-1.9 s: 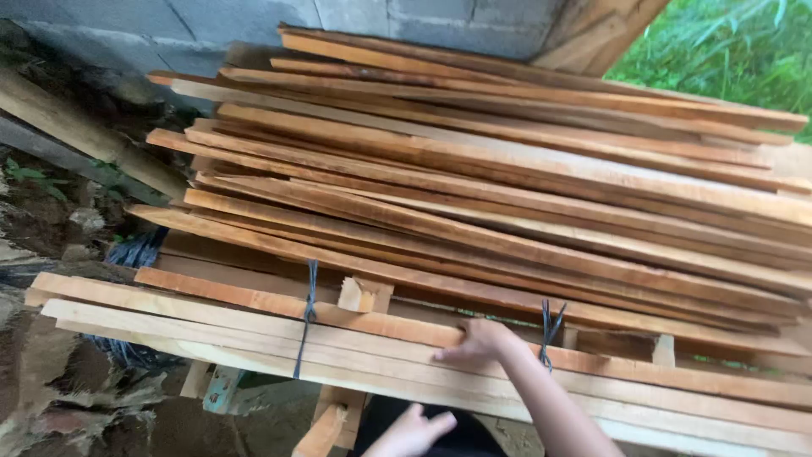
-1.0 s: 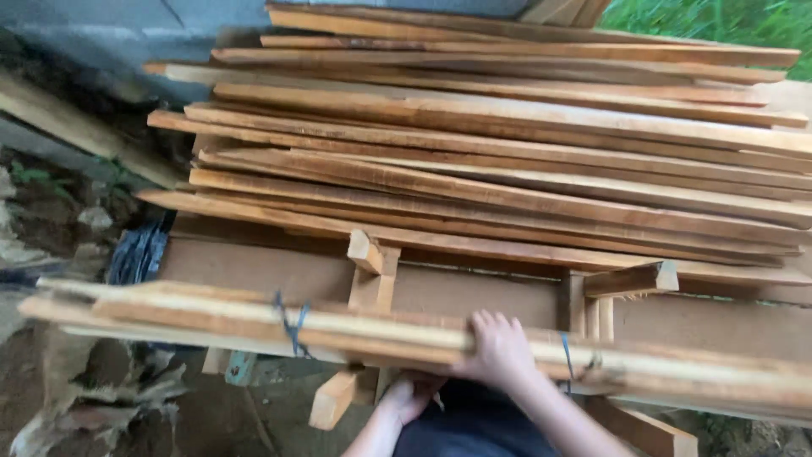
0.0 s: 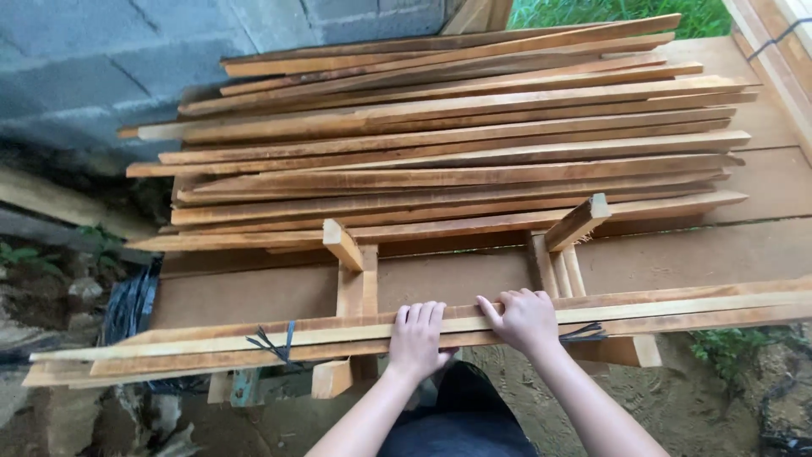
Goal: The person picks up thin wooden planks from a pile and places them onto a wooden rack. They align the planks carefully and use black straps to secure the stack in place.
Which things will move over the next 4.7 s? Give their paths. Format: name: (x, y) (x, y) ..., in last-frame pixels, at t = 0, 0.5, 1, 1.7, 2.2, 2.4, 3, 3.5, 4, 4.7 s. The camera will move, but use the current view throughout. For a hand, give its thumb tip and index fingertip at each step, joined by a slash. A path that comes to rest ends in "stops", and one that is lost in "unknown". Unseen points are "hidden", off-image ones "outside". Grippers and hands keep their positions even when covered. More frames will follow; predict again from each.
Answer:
bundle of wooden planks tied with black straps: (429, 329) (425, 319) (415, 330) (538, 334) (531, 334) (554, 326) (426, 339) (391, 347) (401, 328) (406, 323)
left hand: (451, 352)/(439, 304) (480, 286)/(462, 292) (593, 294)/(573, 299) (627, 320)/(583, 299) (640, 323)/(607, 310) (635, 309)/(602, 295) (428, 343)/(441, 367) (363, 339)/(386, 337) (361, 313)/(386, 314) (361, 306)/(384, 313)
right hand: (479, 301)/(499, 312) (483, 291)/(499, 299) (661, 363)/(637, 365) (691, 339)/(641, 317) (642, 337)/(614, 315) (706, 328)/(695, 339) (478, 280)/(477, 274) (379, 323)/(398, 347) (383, 305)/(400, 336) (429, 297)/(447, 308)

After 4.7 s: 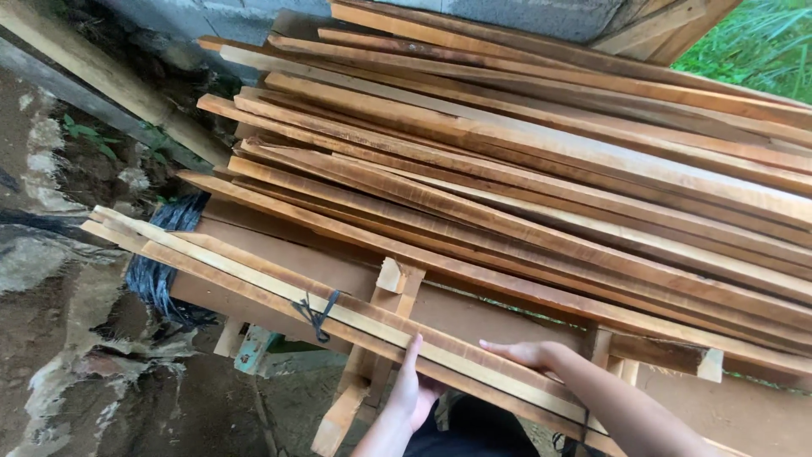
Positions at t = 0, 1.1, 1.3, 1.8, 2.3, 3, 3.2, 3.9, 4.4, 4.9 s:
bundle of wooden planks tied with black straps: (447, 361) (437, 361) (440, 362) (427, 365) (414, 383) (398, 369) (398, 370) (429, 375) stops
left hand: (413, 339)/(428, 345) (420, 373)/(432, 366) (425, 374)/(437, 364) outside/(380, 449) (268, 340)/(279, 342) (265, 355)/(278, 351) (271, 343)/(273, 350) (305, 363)/(298, 335) (634, 424)/(603, 383) (615, 412)/(579, 393)
right hand: (481, 346)/(490, 356) (472, 348)/(504, 348) (476, 345)/(504, 343) (438, 355)/(443, 338) (281, 301)/(312, 292) (267, 311)/(296, 311) (270, 316)/(299, 316) (477, 383)/(477, 366) (569, 440)/outside (599, 430)/(559, 413)

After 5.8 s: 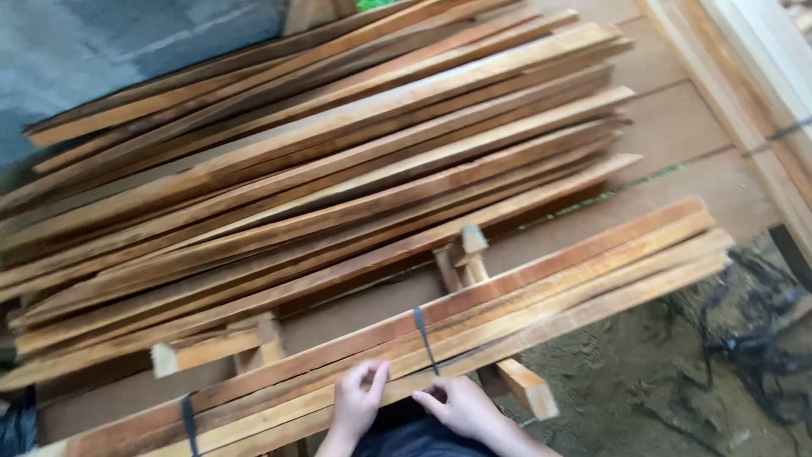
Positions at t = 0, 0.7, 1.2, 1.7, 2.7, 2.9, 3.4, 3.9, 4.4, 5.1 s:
bundle of wooden planks tied with black straps: (311, 391) (356, 385) (345, 375) (356, 393) (357, 395) (359, 393) (339, 409) (327, 417) (325, 421) (320, 430)
left hand: (385, 367)/(387, 375) (361, 426)/(372, 414) (357, 426)/(366, 401) (358, 414)/(366, 402) (356, 406)/(365, 395) (352, 405)/(363, 394) outside outside/(202, 454) outside/(215, 451) outside/(188, 418)
right hand: (416, 397)/(426, 401) (346, 364)/(384, 340) (339, 395)/(375, 343) (364, 443)/(383, 371) (343, 402)/(369, 370) (345, 403)/(368, 369) (244, 430)/(249, 407) outside outside/(195, 442) (337, 385)/(329, 384)

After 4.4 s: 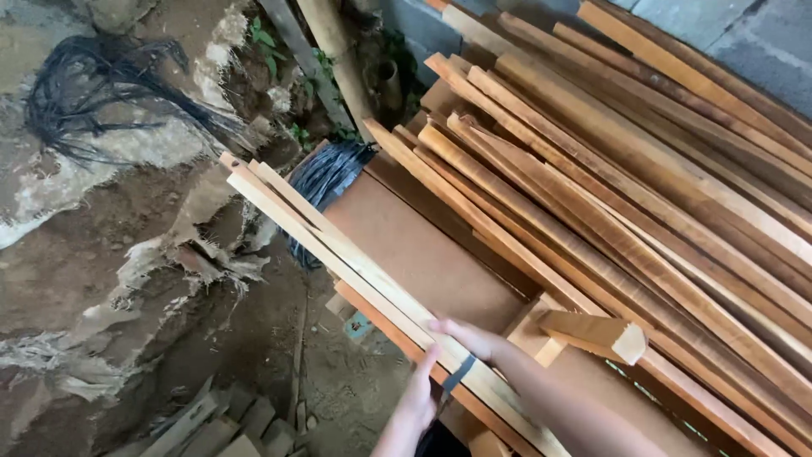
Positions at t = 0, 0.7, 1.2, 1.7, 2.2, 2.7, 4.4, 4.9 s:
bundle of wooden planks tied with black straps: (520, 425) outside (517, 419) (543, 439) (547, 442) outside (493, 440) (517, 435)
left hand: (430, 347)/(440, 339) outside/(644, 401) outside outside outside outside outside/(462, 453) (535, 438)/(508, 442)
right hand: (433, 323)/(434, 315) outside/(621, 449) outside outside outside outside (585, 455)/outside (595, 449)/outside

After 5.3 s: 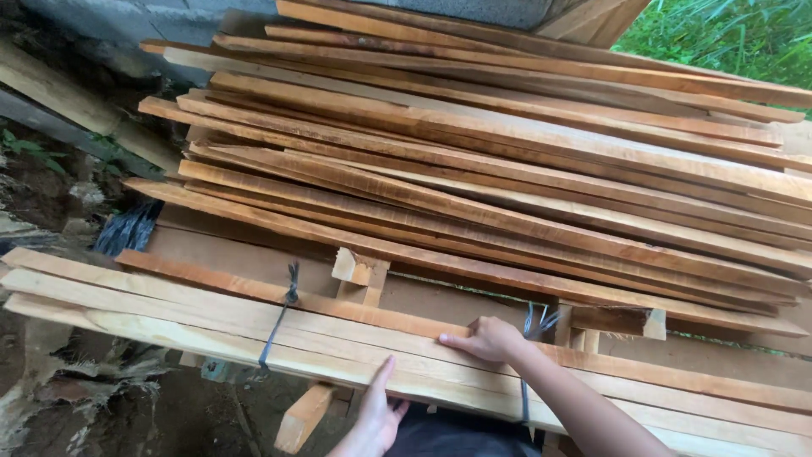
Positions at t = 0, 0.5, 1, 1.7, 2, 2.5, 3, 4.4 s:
bundle of wooden planks tied with black straps: (401, 357) (401, 352) (397, 351) (373, 384) (370, 377) (360, 365) (357, 357) (390, 365)
left hand: (388, 362)/(391, 364) (384, 365)/(397, 369) (384, 387)/(390, 383) (218, 357)/(224, 356) (218, 356)/(236, 347) (211, 350)/(232, 345) (220, 347)/(237, 342) (359, 363)/(356, 368)
right hand: (441, 341)/(475, 344) (440, 350)/(472, 332) (433, 349)/(450, 316) (214, 334)/(245, 310) (229, 318)/(264, 298) (214, 326)/(250, 312) (211, 318)/(239, 307) (368, 348)/(396, 322)

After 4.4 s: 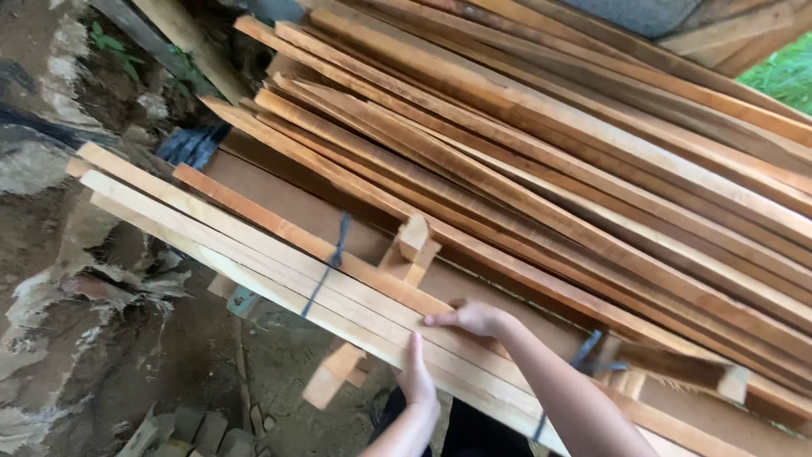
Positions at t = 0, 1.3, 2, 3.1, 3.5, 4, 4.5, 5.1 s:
bundle of wooden planks tied with black straps: (434, 345) (424, 331) (418, 336) (425, 347) (433, 331) (510, 392) outside outside
left hand: (412, 334)/(401, 338) (516, 401)/(520, 389) (447, 404)/(465, 386) (379, 341)/(384, 333) (387, 337)/(397, 324) (453, 432)/(444, 380) outside outside
right hand: (428, 322)/(451, 305) (555, 391)/(537, 379) (564, 373)/(568, 327) (539, 389)/(545, 353) (549, 387)/(548, 355) outside/(701, 416) outside outside

